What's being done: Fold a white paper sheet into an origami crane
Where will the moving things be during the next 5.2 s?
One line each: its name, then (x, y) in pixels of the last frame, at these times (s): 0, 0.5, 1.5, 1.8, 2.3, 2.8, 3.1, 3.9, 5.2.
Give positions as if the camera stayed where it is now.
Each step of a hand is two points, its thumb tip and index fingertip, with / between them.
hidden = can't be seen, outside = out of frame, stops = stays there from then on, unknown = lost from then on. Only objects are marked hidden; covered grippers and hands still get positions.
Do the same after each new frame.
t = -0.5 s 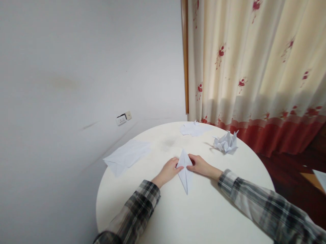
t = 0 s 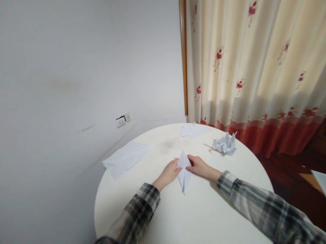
left hand: (180, 168)/(181, 165) (181, 167)/(182, 162) (182, 168)/(182, 155) (182, 168)/(181, 156) (181, 167)/(181, 158) (179, 165)/(180, 157) (179, 164)/(183, 163) (183, 167)/(189, 166) (181, 166)/(187, 164)
right hand: (187, 168)/(186, 163) (188, 168)/(186, 165) (187, 168)/(184, 159) (187, 168)/(186, 152) (188, 167)/(185, 164) (187, 165)/(186, 165) (187, 164)/(186, 165) (188, 163)/(188, 163) (189, 161)/(188, 161)

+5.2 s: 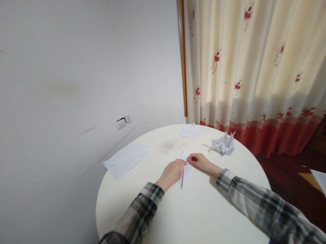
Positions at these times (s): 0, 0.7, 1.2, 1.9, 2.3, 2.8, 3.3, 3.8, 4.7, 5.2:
left hand: (182, 167)/(187, 165) (182, 169)/(189, 168) (181, 169)/(187, 168) (180, 169)/(187, 168) (180, 169)/(186, 166) (180, 169)/(184, 162) (177, 162)/(179, 161) (180, 164)/(179, 160) (181, 167)/(181, 158) (179, 165)/(180, 161)
right hand: (189, 162)/(188, 163) (188, 164)/(188, 163) (187, 165)/(188, 163) (189, 166)/(187, 164) (190, 166)/(187, 164) (189, 166)/(186, 164) (190, 167)/(183, 167) stops

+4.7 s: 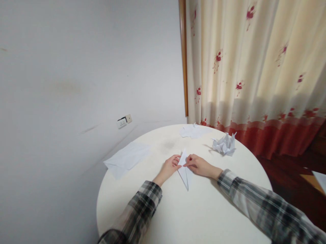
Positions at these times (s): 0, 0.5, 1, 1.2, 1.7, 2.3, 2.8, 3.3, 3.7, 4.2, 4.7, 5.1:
left hand: (181, 167)/(181, 158) (179, 165)/(180, 160) (179, 164)/(181, 163) (181, 166)/(181, 163) (182, 168)/(181, 164) (180, 166)/(181, 164) (179, 164)/(180, 163) (179, 165)/(180, 163) (179, 165)/(181, 163) (184, 174)/(182, 163) (184, 179)/(181, 161) (183, 187)/(180, 161)
right hand: (189, 168)/(183, 167) (189, 168)/(183, 167) (189, 168)/(183, 167) (190, 168)/(183, 167) (190, 168)/(183, 167) (190, 168)/(181, 167) (190, 168)/(181, 167) (190, 168)/(181, 167) (189, 168)/(182, 167) (189, 168)/(182, 167) (185, 177)/(183, 167) (184, 184)/(183, 166)

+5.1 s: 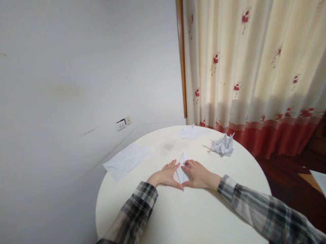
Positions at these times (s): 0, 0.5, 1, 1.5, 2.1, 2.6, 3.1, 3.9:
partly folded white origami paper: (181, 172) (182, 171) (183, 170) (183, 175) (184, 178) (183, 179) (183, 178) (181, 176)
left hand: (183, 192)/(179, 163) (185, 178)/(180, 164) (183, 180)/(183, 171) (180, 171)/(182, 170) (181, 172)/(184, 163) (181, 166)/(183, 159) (181, 163)/(182, 157) (179, 165)/(183, 160)
right hand: (183, 188)/(182, 169) (183, 191)/(181, 169) (182, 190)/(180, 168) (183, 184)/(182, 174) (184, 177)/(182, 175) (185, 178)/(182, 174) (186, 175)/(181, 173) (188, 172)/(181, 170)

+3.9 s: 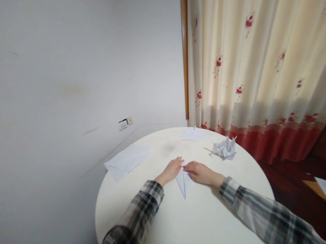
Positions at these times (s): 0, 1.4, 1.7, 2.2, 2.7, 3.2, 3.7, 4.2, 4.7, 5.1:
partly folded white origami paper: (182, 178) (186, 171) stops
left hand: (181, 166)/(184, 161) (180, 171)/(187, 169) (182, 170)/(185, 170) (183, 169)/(183, 167) (183, 170)/(185, 163) (180, 169)/(183, 163) (182, 172)/(184, 169) (178, 178)/(186, 177) (181, 168)/(181, 170) (179, 168)/(180, 168)
right hand: (190, 174)/(183, 171) (191, 172)/(186, 166) (192, 171)/(189, 171) (191, 170)/(189, 168) (192, 168)/(188, 164) (195, 166)/(191, 164) (195, 173)/(191, 169) (197, 172)/(196, 174) (195, 172)/(196, 173) (196, 169)/(197, 171)

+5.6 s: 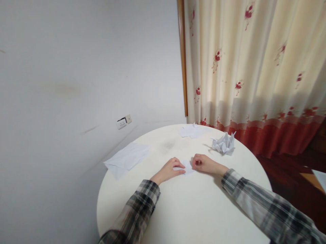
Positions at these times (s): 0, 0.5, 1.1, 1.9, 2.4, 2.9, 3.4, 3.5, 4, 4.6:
partly folded white origami paper: (187, 167) (187, 167) (186, 164) (181, 155) (186, 159) (188, 159) (186, 165) (186, 165) (188, 166) (184, 163)
left hand: (185, 172)/(185, 169) (181, 166)/(186, 164) (184, 172)/(185, 165) (177, 155)/(177, 153) (182, 158)/(180, 155) (178, 161)/(182, 164) (175, 167)/(183, 163) (175, 168)/(185, 162) (186, 172)/(189, 165) (185, 166)/(183, 166)
right hand: (193, 168)/(194, 167) (196, 149)/(192, 151) (195, 153)/(195, 152) (197, 148)/(195, 147) (189, 159)/(188, 159) (194, 151)/(191, 152) (191, 164)/(187, 158) (192, 165)/(186, 160) (195, 161)/(188, 160) (188, 169)/(185, 166)

